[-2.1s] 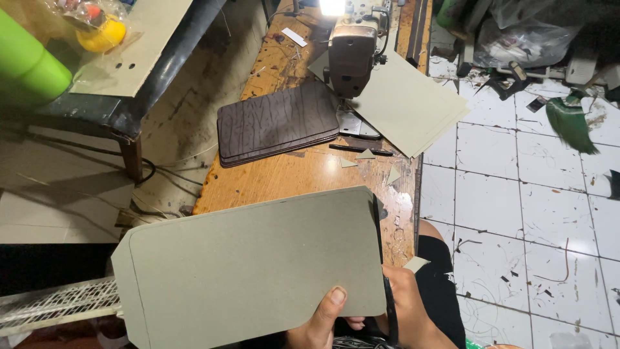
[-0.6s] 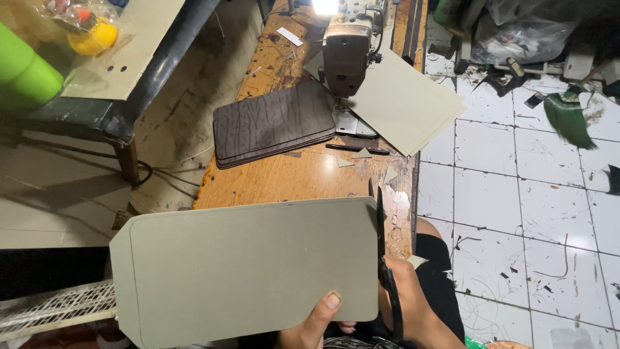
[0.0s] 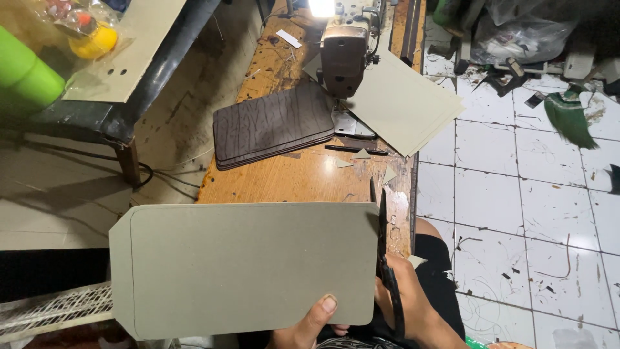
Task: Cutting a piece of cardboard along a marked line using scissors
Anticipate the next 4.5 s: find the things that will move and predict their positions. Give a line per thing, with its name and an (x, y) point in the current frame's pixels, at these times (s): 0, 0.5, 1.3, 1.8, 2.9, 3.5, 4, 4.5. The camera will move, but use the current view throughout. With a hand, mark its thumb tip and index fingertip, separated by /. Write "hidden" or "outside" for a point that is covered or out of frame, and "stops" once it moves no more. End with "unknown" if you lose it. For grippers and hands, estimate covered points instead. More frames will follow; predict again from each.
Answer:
grey-green cardboard with marked line: (246, 270) (241, 268) (238, 252) (236, 247) (229, 213) (227, 194) (231, 187) (226, 181)
black scissors: (383, 262) (386, 263) (386, 264) (386, 265) (384, 269) (380, 275) (377, 277) (377, 282)
left hand: (335, 298)/(337, 306) (330, 297)/(328, 292) (317, 297)/(308, 273) (315, 297)/(311, 275) (289, 286)/(280, 252) (275, 274)/(257, 238) (266, 261)/(255, 234) (262, 260)/(253, 235)
right hand: (365, 269)/(355, 279) (370, 274)/(351, 270) (365, 278)/(386, 290) (364, 279)/(357, 269) (367, 286)/(396, 300) (365, 293)/(399, 304) (362, 297)/(395, 311) (363, 301)/(396, 313)

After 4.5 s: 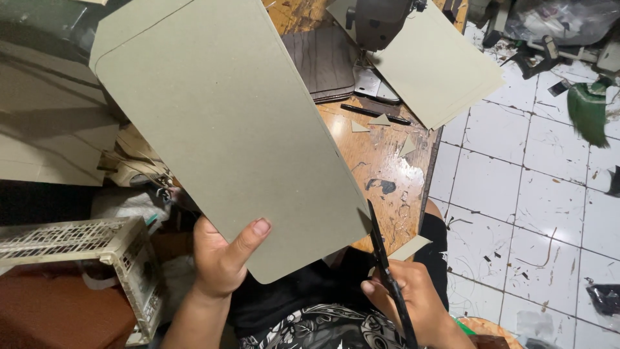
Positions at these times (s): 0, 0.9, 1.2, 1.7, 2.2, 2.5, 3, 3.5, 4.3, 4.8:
grey-green cardboard with marked line: (229, 128) (229, 126) (228, 125) (265, 119) (280, 108) (266, 118) (203, 94) (242, 100) (278, 123) (291, 133)
black scissors: (382, 260) (379, 266) (378, 265) (380, 257) (386, 254) (378, 254) (386, 276) (443, 254) (386, 267) (388, 258)
left hand: (262, 224)/(254, 194) (258, 223)/(251, 193) (257, 221)/(251, 192) (249, 239)/(256, 184) (254, 236)/(262, 190) (273, 220)/(273, 184) (248, 212)/(232, 175) (268, 211)/(257, 176) (284, 215)/(280, 180) (298, 224)/(297, 193)
right hand: (364, 277)/(397, 293) (361, 281)/(395, 303) (360, 282)/(391, 305) (360, 272)/(387, 293) (363, 269)/(390, 290) (357, 273)/(381, 291) (374, 289)/(398, 301) (411, 268)/(419, 284) (367, 290)/(388, 300) (367, 277)/(387, 294)

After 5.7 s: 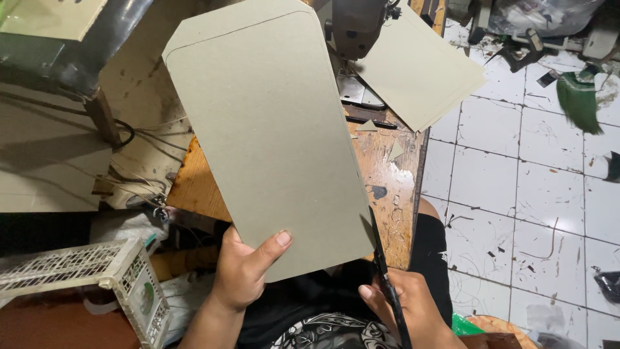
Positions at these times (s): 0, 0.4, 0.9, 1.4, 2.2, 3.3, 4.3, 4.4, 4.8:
grey-green cardboard with marked line: (272, 141) (272, 140) (271, 141) (270, 141) (265, 141) (278, 149) (285, 158) stops
left hand: (285, 234)/(284, 205) (286, 235)/(285, 208) (285, 237)/(284, 211) (284, 239)/(282, 209) (285, 241)/(288, 213) (290, 247)/(294, 221) (296, 255)/(302, 228) stops

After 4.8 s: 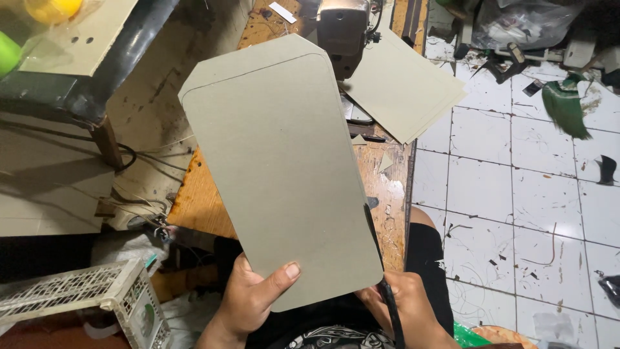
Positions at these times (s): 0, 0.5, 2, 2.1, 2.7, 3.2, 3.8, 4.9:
grey-green cardboard with marked line: (281, 174) (269, 192) (262, 191) (262, 191) (261, 189) (257, 191) (255, 191) (277, 188)
black scissors: (382, 269) (372, 275) (362, 267) (363, 266) (363, 264) (363, 262) (364, 263) (375, 269)
left hand: (294, 267)/(297, 238) (261, 256)/(266, 229) (251, 254)/(246, 228) (252, 254)/(246, 228) (254, 253)/(250, 227) (250, 251)/(247, 229) (248, 254)/(249, 237) (277, 251)/(278, 224)
right hand: (361, 286)/(385, 304) (352, 289)/(375, 305) (351, 286)/(365, 296) (351, 285)/(367, 297) (349, 287)/(366, 293) (353, 289)/(372, 295) (354, 289)/(373, 293) (358, 288)/(378, 302)

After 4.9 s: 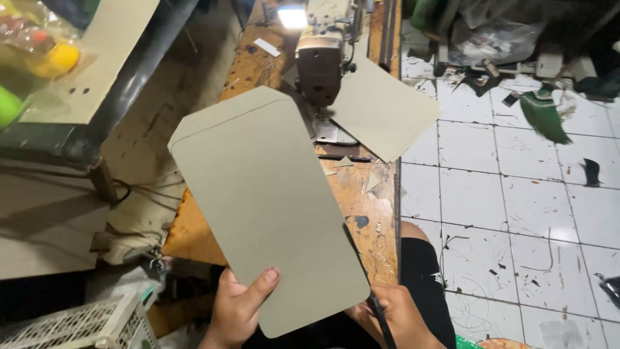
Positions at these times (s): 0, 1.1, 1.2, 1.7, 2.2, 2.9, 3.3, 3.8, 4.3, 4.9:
grey-green cardboard with marked line: (268, 210) (276, 221) (276, 221) (275, 221) (274, 223) (287, 232) (287, 231) (275, 247) (287, 258) (288, 260)
left hand: (271, 272)/(271, 245) (277, 286)/(284, 261) (277, 286)/(282, 260) (278, 286)/(284, 261) (277, 288)/(283, 263) (284, 294)/(288, 264) (284, 296)/(290, 266) (262, 274)/(267, 248) (271, 280)/(274, 250) (273, 281)/(280, 256)
right hand: (352, 304)/(374, 317) (350, 313)/(373, 320) (352, 313)/(369, 321) (365, 316)/(380, 324) (382, 321)/(386, 334) (355, 313)/(359, 313) (366, 313)/(381, 319) (355, 312)/(384, 315) (351, 309)/(357, 309) (362, 305)/(387, 313)

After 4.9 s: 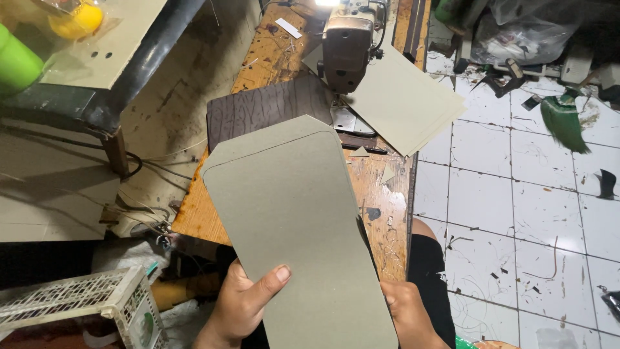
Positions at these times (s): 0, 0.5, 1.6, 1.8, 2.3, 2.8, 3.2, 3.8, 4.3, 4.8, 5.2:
grey-green cardboard with marked line: (299, 249) (308, 258) (316, 267) (316, 267) (320, 270) (325, 277) (326, 278) (322, 295) (324, 299) (323, 298) (327, 303)
black scissors: (379, 279) (380, 276) (386, 272) (386, 272) (386, 273) (389, 269) (389, 270) (379, 272) (381, 273) (379, 271) (384, 268)
left hand: (283, 269)/(290, 245) (288, 276)/(295, 248) (296, 283)/(300, 249) (296, 284)/(301, 253) (299, 285)/(305, 252) (304, 289)/(310, 254) (304, 295)/(310, 258) (286, 270)/(292, 241) (288, 273)/(295, 245) (289, 274)/(296, 247) (294, 276)/(304, 252)
right hand: (368, 300)/(393, 309) (357, 301)/(362, 302) (365, 299)/(380, 303) (363, 301)/(384, 306) (365, 298)/(386, 303) (367, 295)/(386, 302) (370, 297)/(389, 304) (366, 295)/(377, 302) (359, 299)/(375, 306) (363, 297)/(384, 302) (363, 296)/(384, 300)

